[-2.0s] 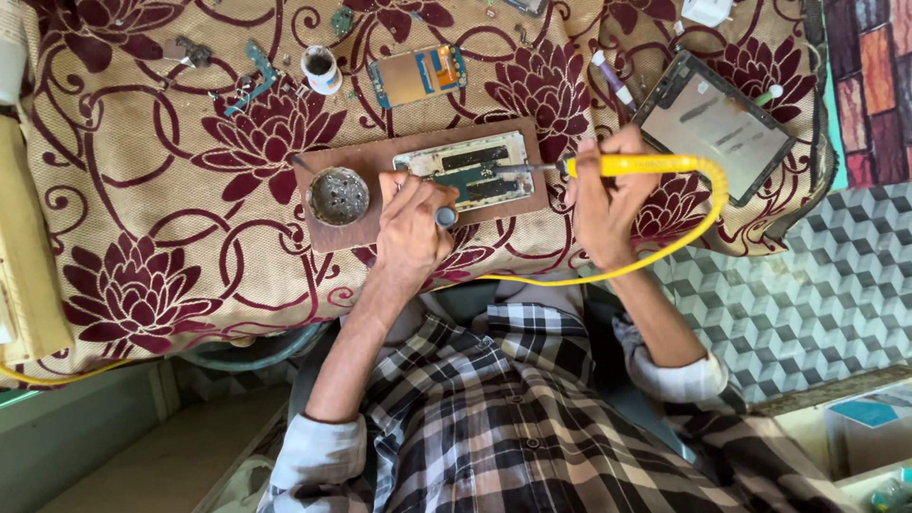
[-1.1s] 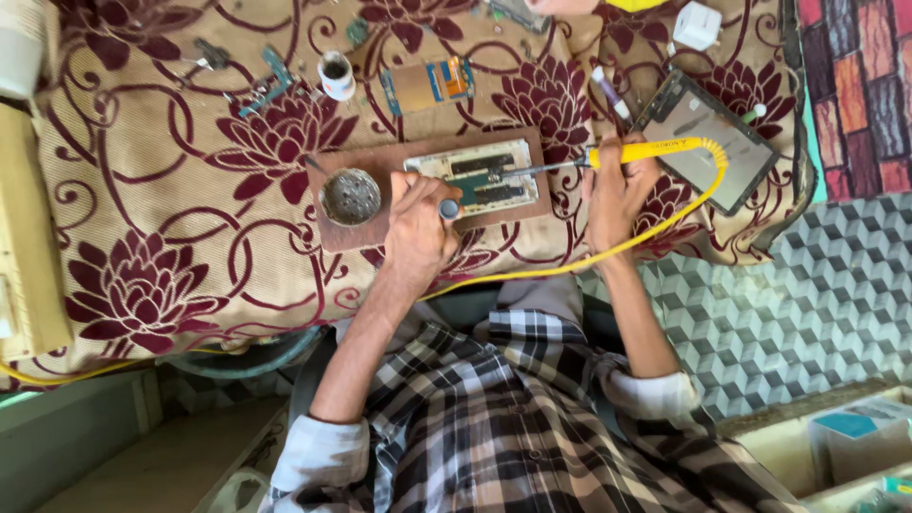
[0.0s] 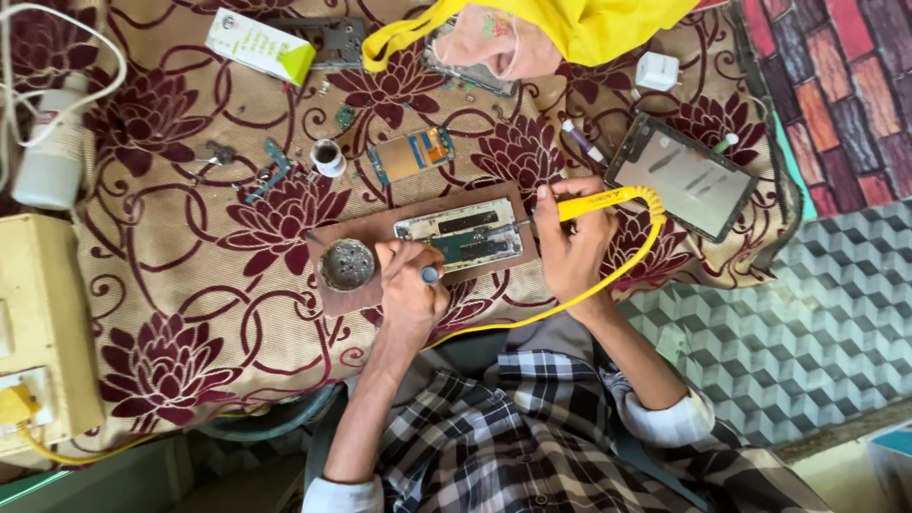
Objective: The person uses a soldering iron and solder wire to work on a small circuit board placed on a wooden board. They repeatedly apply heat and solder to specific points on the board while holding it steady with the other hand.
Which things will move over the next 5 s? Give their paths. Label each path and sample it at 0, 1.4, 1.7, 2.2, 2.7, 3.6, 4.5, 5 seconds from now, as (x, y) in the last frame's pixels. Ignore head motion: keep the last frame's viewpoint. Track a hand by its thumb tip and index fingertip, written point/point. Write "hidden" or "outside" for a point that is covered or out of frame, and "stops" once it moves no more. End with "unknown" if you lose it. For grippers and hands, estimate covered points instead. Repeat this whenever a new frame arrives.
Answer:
yellow soldering iron: (581, 207) (590, 236) (585, 232) (579, 224) (592, 231) (593, 228) (589, 239) (584, 234)
right hand: (542, 193)/(555, 202) (583, 216)/(583, 232) (577, 217)/(579, 234) (571, 209)/(569, 227) (584, 213)/(582, 229) (584, 212)/(582, 227) (582, 224)/(580, 237) (571, 219)/(576, 235)

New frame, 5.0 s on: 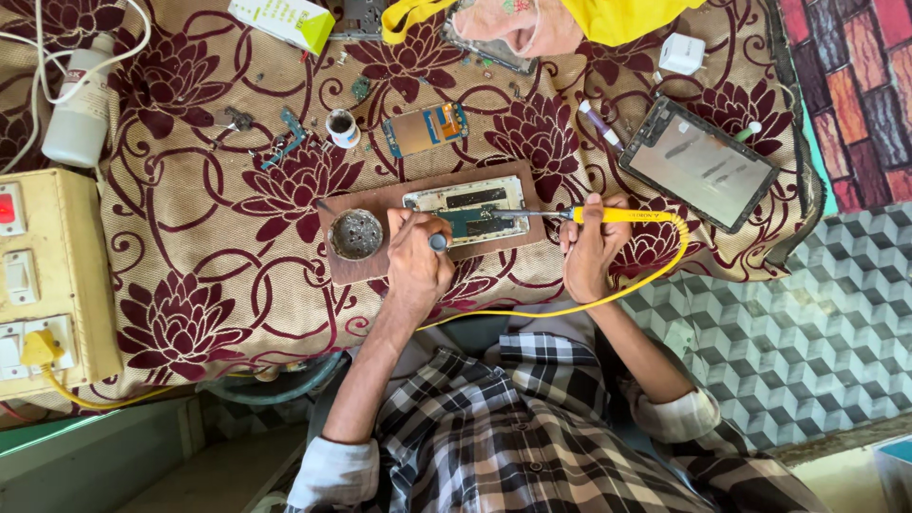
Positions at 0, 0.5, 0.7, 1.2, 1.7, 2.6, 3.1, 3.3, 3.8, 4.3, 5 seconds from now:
small screwdriver with gray cap: (437, 242) (439, 241) (441, 243) (444, 243) (444, 239) (456, 239) (480, 245) (471, 247) (459, 240) (478, 245) (464, 243)
left hand: (439, 226)/(440, 231) (437, 225)/(440, 233) (437, 231)/(441, 235) (438, 234)/(442, 235) (438, 234)/(442, 229) (448, 236)/(450, 232) (472, 243)/(466, 235) (459, 242)/(460, 237) (448, 239)/(458, 228) (462, 245)/(468, 233) (456, 245)/(460, 241)
right hand: (591, 199)/(594, 216) (587, 192)/(587, 212) (589, 187)/(589, 208) (606, 198)/(604, 211) (605, 198)/(602, 215) (607, 200)/(601, 218) (597, 196)/(593, 212) (598, 201)/(594, 217) (609, 206)/(605, 208) (597, 208)/(601, 196) (588, 217)/(594, 200)

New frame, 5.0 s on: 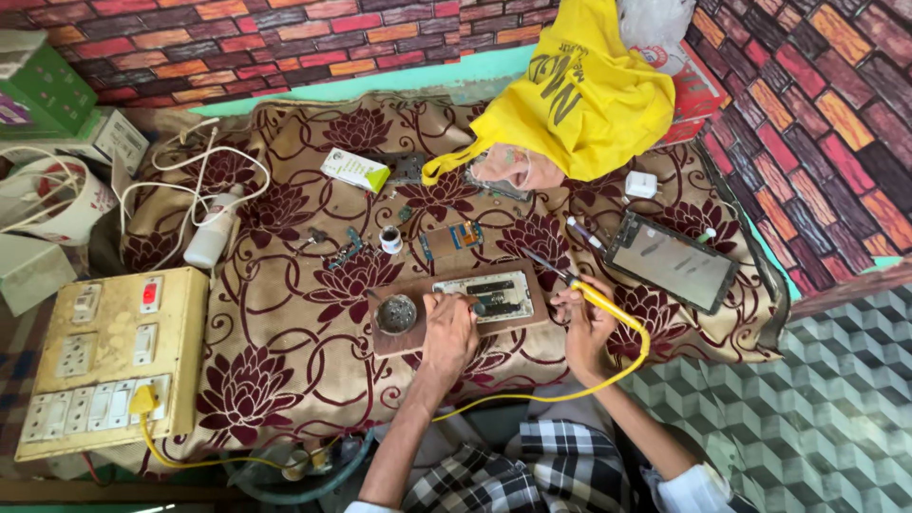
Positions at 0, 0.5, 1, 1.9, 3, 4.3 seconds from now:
yellow soldering iron: (593, 295) (608, 291) (584, 301) (442, 335) (441, 321) (452, 332)
small screwdriver with gray cap: (476, 308) (479, 310) (493, 310) (324, 324) (337, 313) (354, 314)
left hand: (471, 311)/(473, 305) (472, 311)/(471, 308) (485, 311)/(479, 311) (318, 323)/(343, 317) (339, 313)/(357, 308) (356, 311)/(370, 307)
right hand: (575, 291)/(579, 279) (611, 277)/(593, 304) (595, 286)/(585, 310) (426, 334)/(430, 317) (425, 323)/(427, 311) (433, 328)/(437, 315)

